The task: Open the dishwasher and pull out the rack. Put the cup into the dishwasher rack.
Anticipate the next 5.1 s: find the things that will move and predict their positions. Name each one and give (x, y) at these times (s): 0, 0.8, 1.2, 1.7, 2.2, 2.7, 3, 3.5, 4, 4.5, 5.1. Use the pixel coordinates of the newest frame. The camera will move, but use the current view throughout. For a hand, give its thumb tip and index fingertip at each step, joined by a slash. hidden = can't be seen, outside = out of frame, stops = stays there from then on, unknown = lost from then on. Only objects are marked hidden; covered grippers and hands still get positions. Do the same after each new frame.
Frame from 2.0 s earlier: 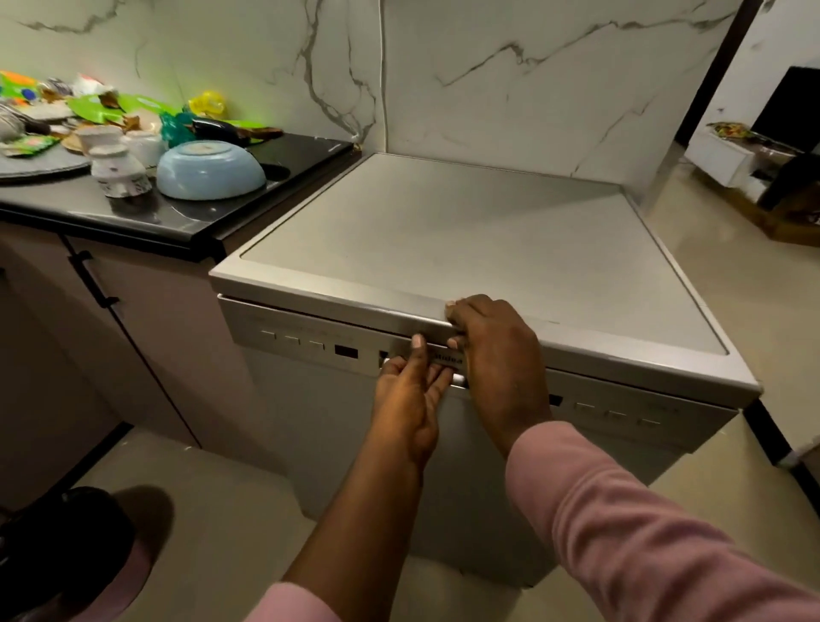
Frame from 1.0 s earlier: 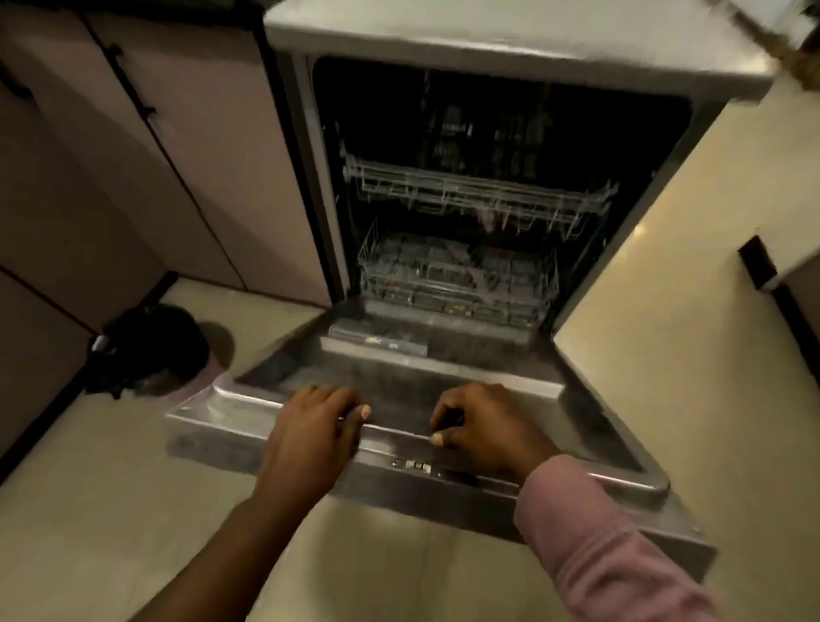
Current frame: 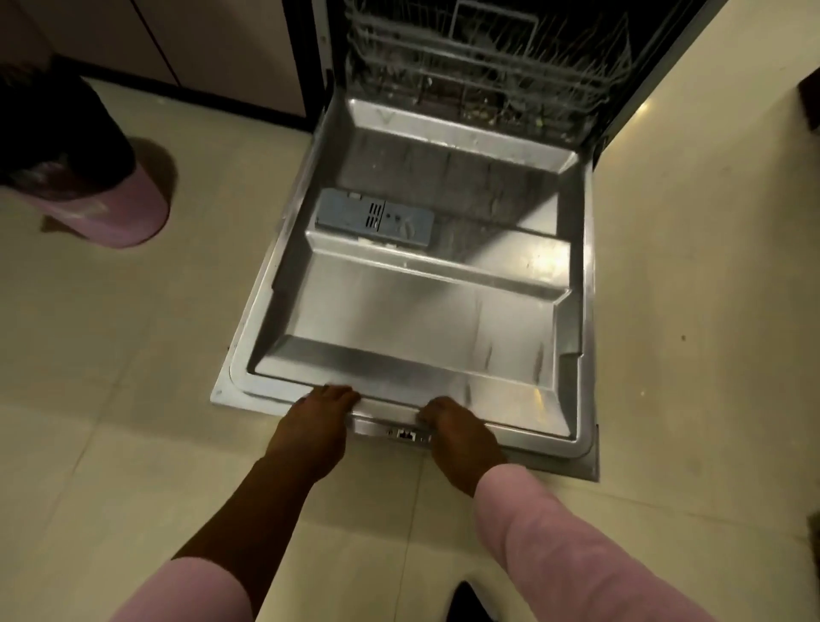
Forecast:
left hand: (336, 416)/(358, 388) outside outside outside outside unknown
right hand: (432, 431)/(414, 418) outside outside outside (707, 57)/(684, 68) unknown

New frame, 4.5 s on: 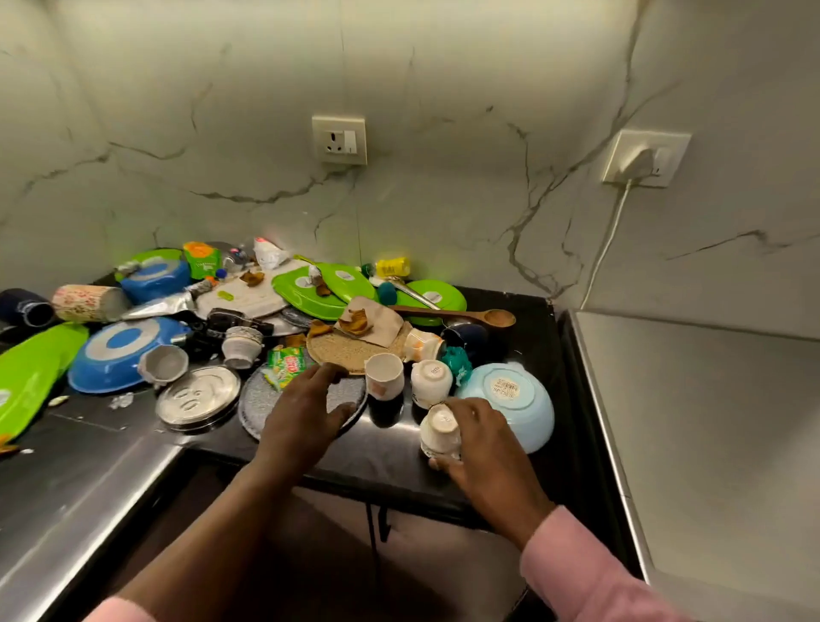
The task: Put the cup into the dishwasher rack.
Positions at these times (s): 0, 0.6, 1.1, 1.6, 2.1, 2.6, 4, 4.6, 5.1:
white teacup with patterned rim: (441, 432) (435, 448) (489, 456) outside outside outside hidden hidden hidden
small white teacup: (384, 376) (395, 386) (383, 370) outside outside outside hidden hidden hidden
rounded white teacup: (430, 382) (430, 382) (430, 382) (430, 382) (430, 382) (430, 382) (430, 382) (433, 386) (406, 374)
left hand: (354, 410)/(347, 378) (378, 392)/(398, 370) (391, 388)/(381, 350) outside outside outside (341, 491)/(350, 482) (428, 410)/(437, 362) (417, 386)/(410, 341)
right hand: (427, 457)/(439, 398) (428, 436)/(430, 396) (476, 449)/(493, 404) outside outside outside outside/(477, 582) (477, 359)/(470, 326) (475, 362)/(468, 323)

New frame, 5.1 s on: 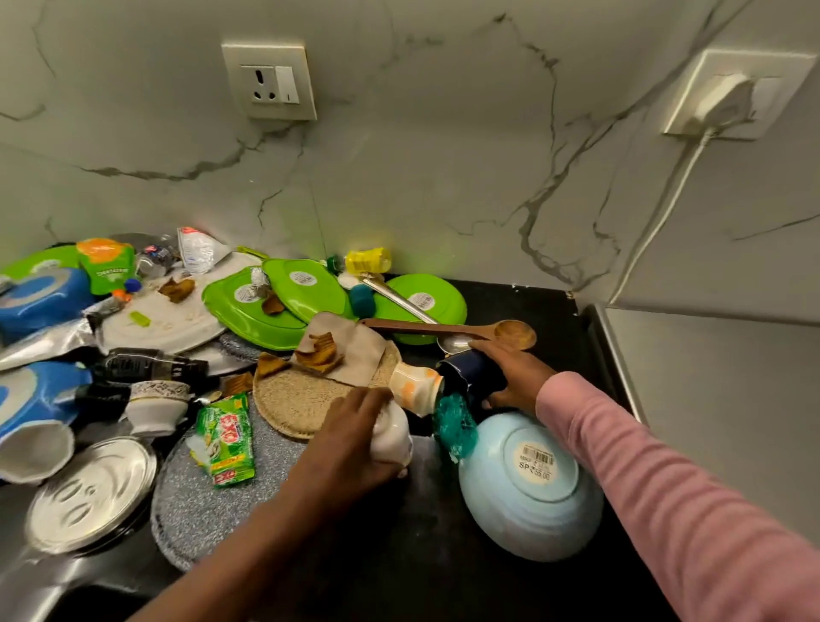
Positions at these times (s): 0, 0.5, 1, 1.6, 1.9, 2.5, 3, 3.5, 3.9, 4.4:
rounded white teacup: (389, 436) (327, 370) outside outside outside outside outside outside outside outside
navy blue cup: (469, 372) (467, 362) outside hidden hidden outside outside outside outside hidden
left hand: (406, 472)/(392, 395) (359, 413)/(332, 345) outside outside outside outside outside outside outside outside
right hand: (484, 405)/(471, 344) (463, 395)/(477, 333) outside unknown

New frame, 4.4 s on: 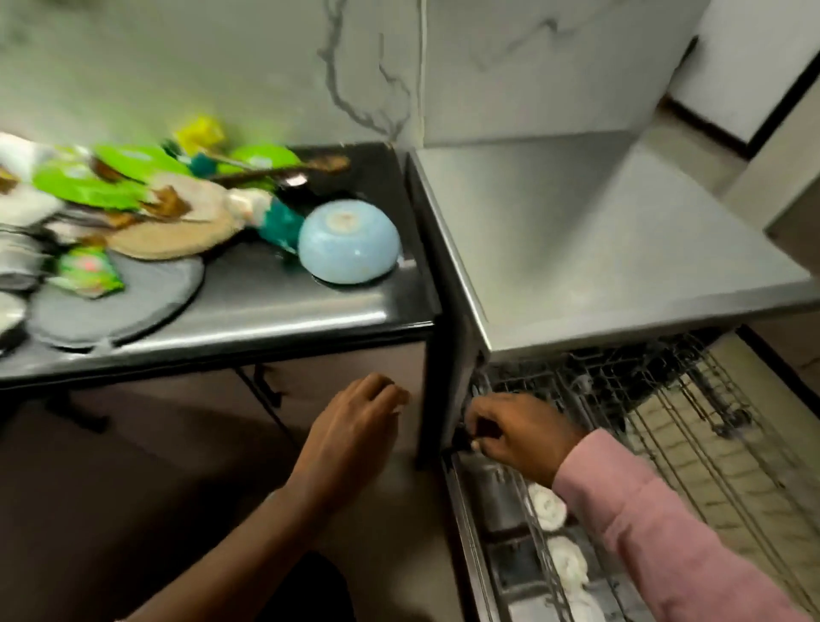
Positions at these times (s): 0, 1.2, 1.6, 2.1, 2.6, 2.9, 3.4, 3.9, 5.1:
white cup with orange pattern: (250, 207) (250, 207) (247, 207) (162, 146) (162, 149) (192, 180) (467, 379) (576, 448) hidden
white teacup with patterned rim: (15, 260) (15, 260) (15, 260) outside (25, 198) (81, 184) (325, 397) (516, 426) (583, 420)
left hand: (395, 415)/(405, 401) (3, 255)/outside (64, 228)/(43, 210) (36, 254)/outside (47, 214)/outside (102, 209)/(59, 153) (342, 437)/(321, 360) (523, 462)/(509, 407) (576, 453)/(574, 412)
right hand: (473, 440)/(469, 428) (184, 218)/(171, 167) (241, 224)/(241, 178) (162, 165)/(147, 110) (160, 169)/(146, 106) (185, 204)/(188, 142) (457, 419)/(483, 327) (573, 476)/(589, 431) (659, 446)/(660, 425)

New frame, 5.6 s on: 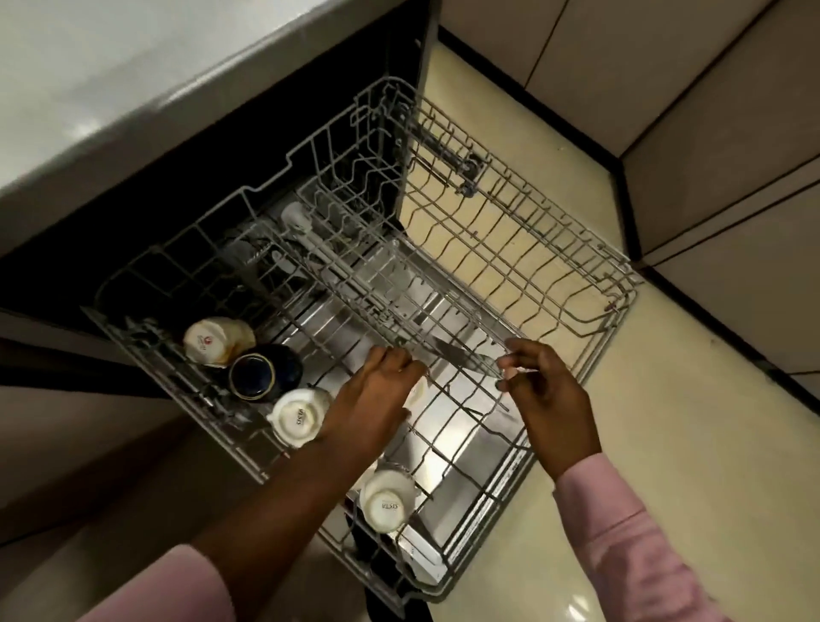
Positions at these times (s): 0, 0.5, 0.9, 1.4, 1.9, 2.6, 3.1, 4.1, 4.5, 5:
white teacup with patterned rim: (414, 392) (464, 430) (458, 428) (446, 425) stops
left hand: (409, 409)/(433, 363) (456, 441)/(478, 398) (453, 443)/(470, 398) (353, 443)/(368, 393) unknown
right hand: (509, 367)/(505, 345) (506, 397)/(503, 369) (516, 391)/(513, 365) (486, 376)/(482, 353) unknown

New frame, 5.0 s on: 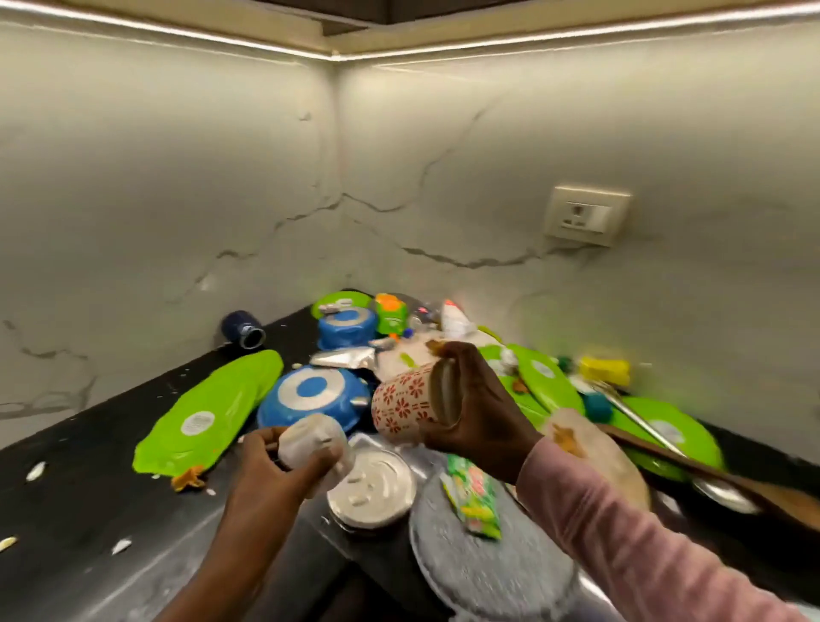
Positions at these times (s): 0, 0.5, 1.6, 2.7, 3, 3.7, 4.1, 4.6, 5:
white teacup with handle: (315, 451) outside hidden hidden hidden hidden hidden hidden hidden
red floral mug: (414, 401) hidden hidden outside outside outside stops
left hand: (345, 449)/(300, 428) outside unknown

